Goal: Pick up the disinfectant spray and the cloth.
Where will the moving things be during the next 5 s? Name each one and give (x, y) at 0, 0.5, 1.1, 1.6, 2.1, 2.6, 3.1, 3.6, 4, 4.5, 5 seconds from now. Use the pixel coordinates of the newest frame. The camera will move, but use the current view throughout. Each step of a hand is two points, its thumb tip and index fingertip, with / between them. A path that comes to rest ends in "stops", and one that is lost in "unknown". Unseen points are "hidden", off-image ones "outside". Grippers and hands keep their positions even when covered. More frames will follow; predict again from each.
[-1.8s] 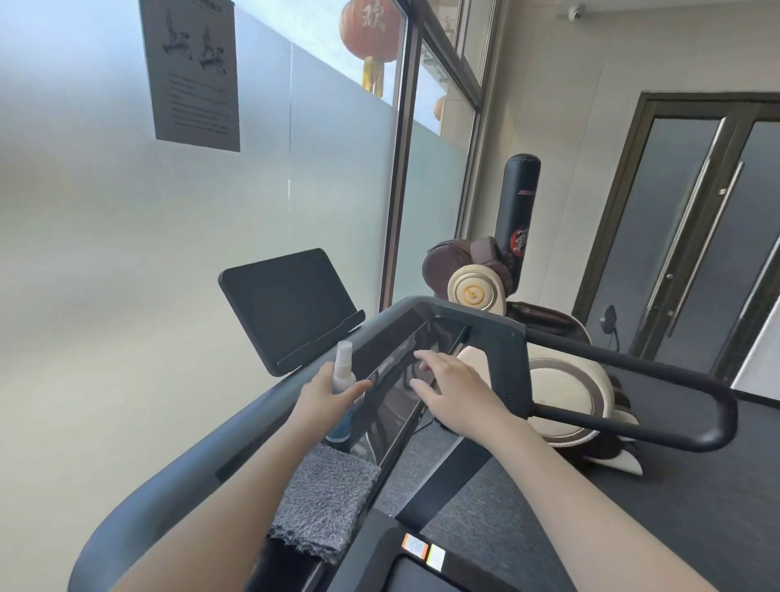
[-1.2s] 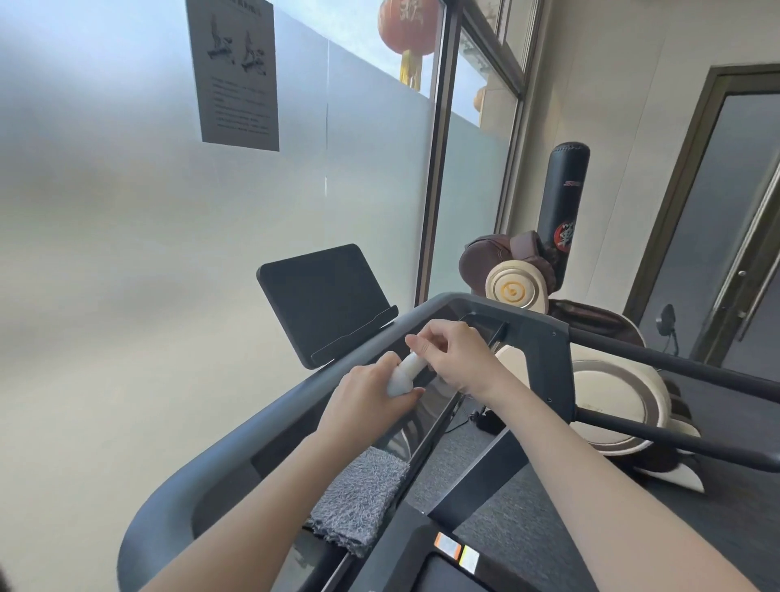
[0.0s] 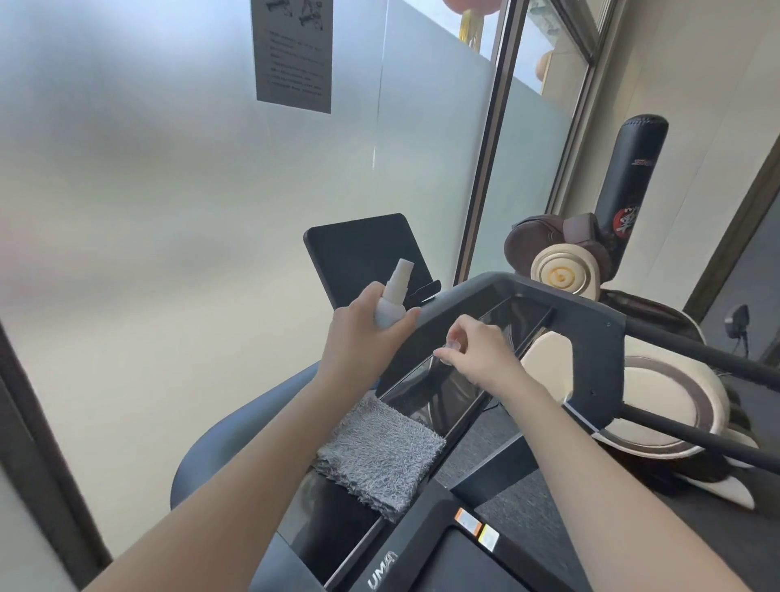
white spray bottle with blue label: (383, 320) (354, 341) (340, 342) (345, 342) (340, 349) (372, 383) (484, 528) hidden hidden hidden outside
gray fluffy cloth: (381, 454) (381, 454) (381, 454) (381, 454) (371, 450) (458, 447) outside hidden hidden hidden hidden
small clear bottle cap: (452, 349) (428, 379) (424, 383) (424, 383) (424, 383) (424, 383) (424, 383) (424, 383) (424, 383) (424, 383) hidden
left hand: (414, 306)/(379, 322) (385, 323)/(359, 335) (371, 320)/(349, 332) (378, 320)/(353, 334) (379, 321)/(358, 332) (423, 347)/(393, 354) (560, 467)/(507, 461) unknown
right hand: (434, 349)/(448, 342) (411, 385)/(426, 379) (393, 370)/(404, 358) (366, 399)/(375, 395) (380, 383)/(376, 383) (474, 390)/(473, 385) (651, 518)/(646, 507) unknown

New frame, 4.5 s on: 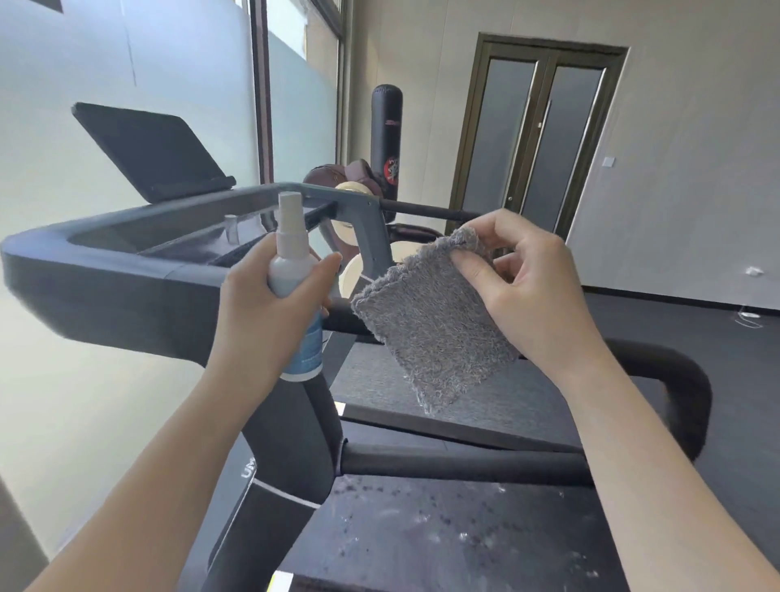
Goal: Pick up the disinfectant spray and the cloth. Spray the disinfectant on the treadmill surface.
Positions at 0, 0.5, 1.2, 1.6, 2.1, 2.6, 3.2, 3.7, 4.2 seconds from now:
white spray bottle with blue label: (295, 288) (298, 411) (323, 541) (330, 556) (356, 519) (344, 499) (306, 493) (297, 511) (272, 533)
gray fluffy cloth: (439, 321) (423, 428) (402, 564) (411, 548) (431, 522) (405, 485) (360, 472) (352, 478) (353, 491)
left hand: (336, 253)/(315, 268) (333, 383)/(318, 398) (349, 531)/(339, 534) (352, 552)/(342, 546) (373, 506)/(366, 510) (358, 488)/(352, 487) (319, 479)/(313, 479) (308, 485)/(293, 505) (300, 496)/(274, 524)
right hand: (449, 246)/(446, 243) (436, 376)/(433, 378) (410, 527)/(407, 538) (418, 520)/(414, 530) (435, 496)/(434, 503) (405, 464)/(407, 463) (357, 453)/(358, 453) (348, 459)/(349, 460) (350, 475)/(351, 476)

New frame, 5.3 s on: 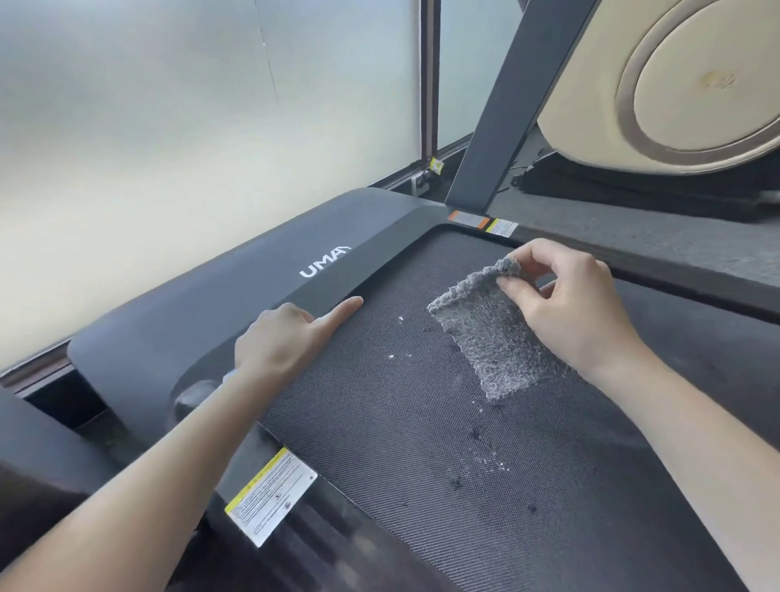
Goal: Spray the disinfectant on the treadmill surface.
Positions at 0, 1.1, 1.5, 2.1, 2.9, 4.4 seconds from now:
white spray bottle with blue label: (268, 354) (377, 279) (421, 242) (467, 260) (400, 356) (545, 312)
gray fluffy cloth: (497, 331) (577, 304) (589, 291) (619, 299) (681, 338) outside
left hand: (361, 300)/(303, 343) (434, 248)/(396, 283) (468, 217)/(436, 240) (525, 241)/(484, 264) (481, 342)/(412, 359) (628, 297)/(570, 320)
right hand: (499, 273)/(498, 276) (586, 244)/(589, 247) (591, 246)/(594, 248) (625, 256)/(627, 258) (691, 276)/(692, 277) outside

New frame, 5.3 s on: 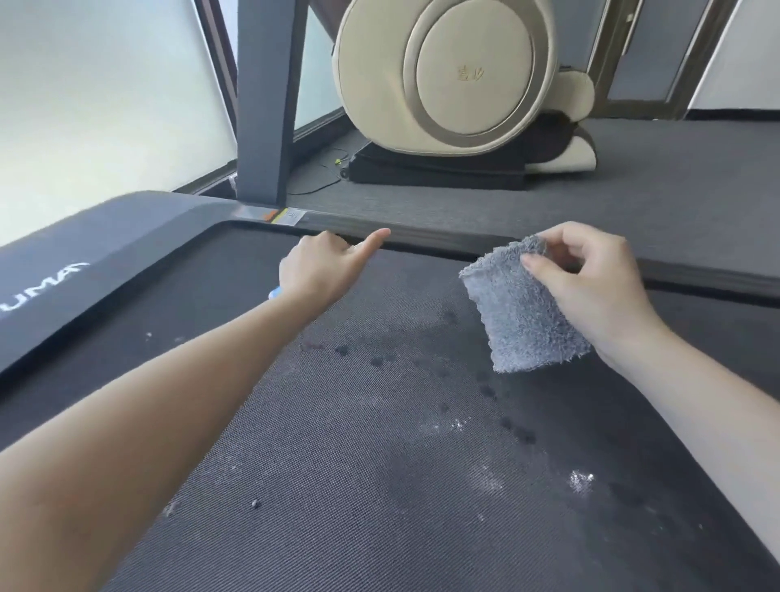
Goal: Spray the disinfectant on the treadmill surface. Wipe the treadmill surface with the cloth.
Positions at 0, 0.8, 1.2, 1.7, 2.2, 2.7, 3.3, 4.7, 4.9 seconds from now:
white spray bottle with blue label: (314, 276) outside outside outside outside outside outside outside outside
gray fluffy cloth: (525, 308) (17, 419) (32, 448) (33, 420) (48, 410) outside (20, 423) (228, 253) (252, 244)
left hand: (386, 227)/(339, 274) outside outside outside outside outside outside outside (3, 283)/outside
right hand: (521, 254)/(521, 252) outside (26, 382)/(29, 363) outside outside outside outside (212, 255)/(208, 239) (238, 243)/(240, 229)

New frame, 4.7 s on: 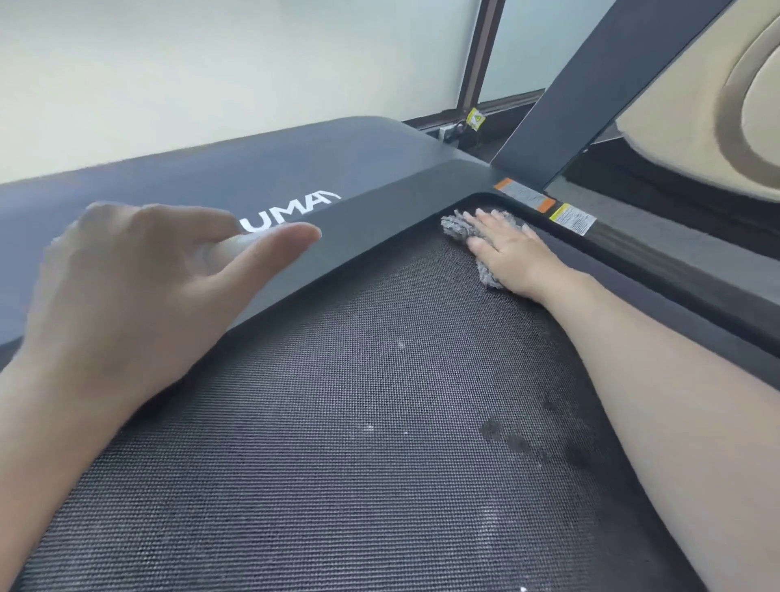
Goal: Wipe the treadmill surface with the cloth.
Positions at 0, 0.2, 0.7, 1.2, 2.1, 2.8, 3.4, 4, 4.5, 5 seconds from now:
white spray bottle with blue label: (171, 271) (171, 274) (182, 286) (184, 294) (190, 303) (213, 317) (221, 334) (234, 449) (258, 480) (273, 480)
gray fluffy cloth: (487, 242) (515, 239) (457, 295) (325, 541) (387, 439) (630, 295) (460, 419) outside outside outside
left hand: (303, 225)/(227, 286) (315, 231)/(228, 294) (344, 244)/(245, 310) (344, 254)/(232, 314) (339, 261)/(244, 318) (365, 279)/(271, 330) (395, 314)/(285, 338) (487, 427)/(288, 449) (499, 445)/(306, 484) (499, 446)/(316, 481)
right hand: (470, 239)/(466, 212) (502, 232)/(503, 211) (436, 290)/(422, 253) (305, 581)/(257, 490) (394, 451)/(351, 383) (627, 304)/(621, 278) (450, 421)/(433, 350) outside outside outside/(415, 502)

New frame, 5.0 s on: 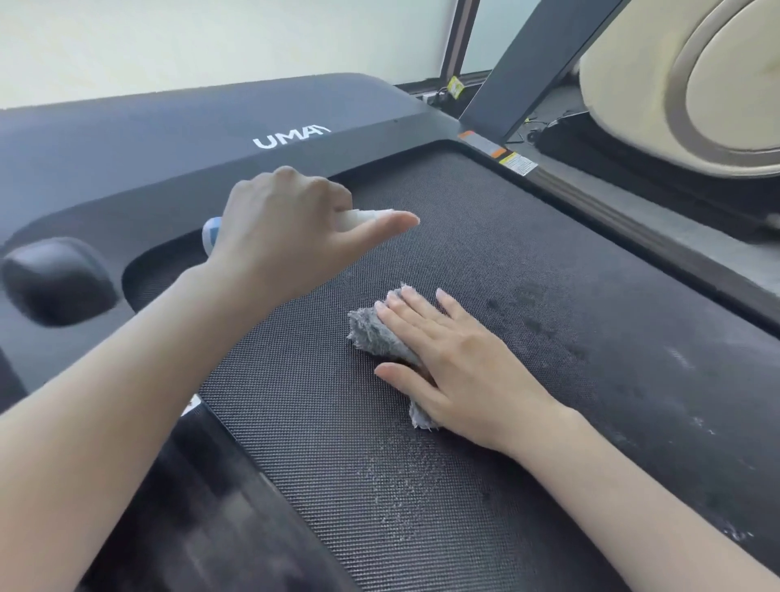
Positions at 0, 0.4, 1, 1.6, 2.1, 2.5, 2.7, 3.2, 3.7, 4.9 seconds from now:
white spray bottle with blue label: (297, 228) (301, 234) (295, 273) (296, 275) (311, 275) (325, 272) (333, 280) (341, 276) (344, 285) (458, 406)
gray fluffy cloth: (397, 345) (393, 346) (394, 388) (411, 483) (476, 339) (536, 270) (573, 263) (615, 273) (521, 334) outside
left hand: (412, 213)/(318, 243) (418, 219)/(327, 249) (417, 272)/(324, 286) (418, 273)/(327, 286) (431, 282)/(337, 291) (442, 280)/(346, 290) (435, 288)/(363, 296) (436, 285)/(376, 291) (463, 302)/(364, 303) (637, 402)/(462, 406)
right hand: (377, 364)/(375, 296) (372, 347)/(360, 295) (374, 391)/(352, 340) (402, 487)/(369, 428) (470, 338)/(448, 300) (530, 269)/(520, 242) (566, 260)/(559, 238) (609, 267)/(610, 251) (508, 328)/(496, 289) outside/(426, 584)

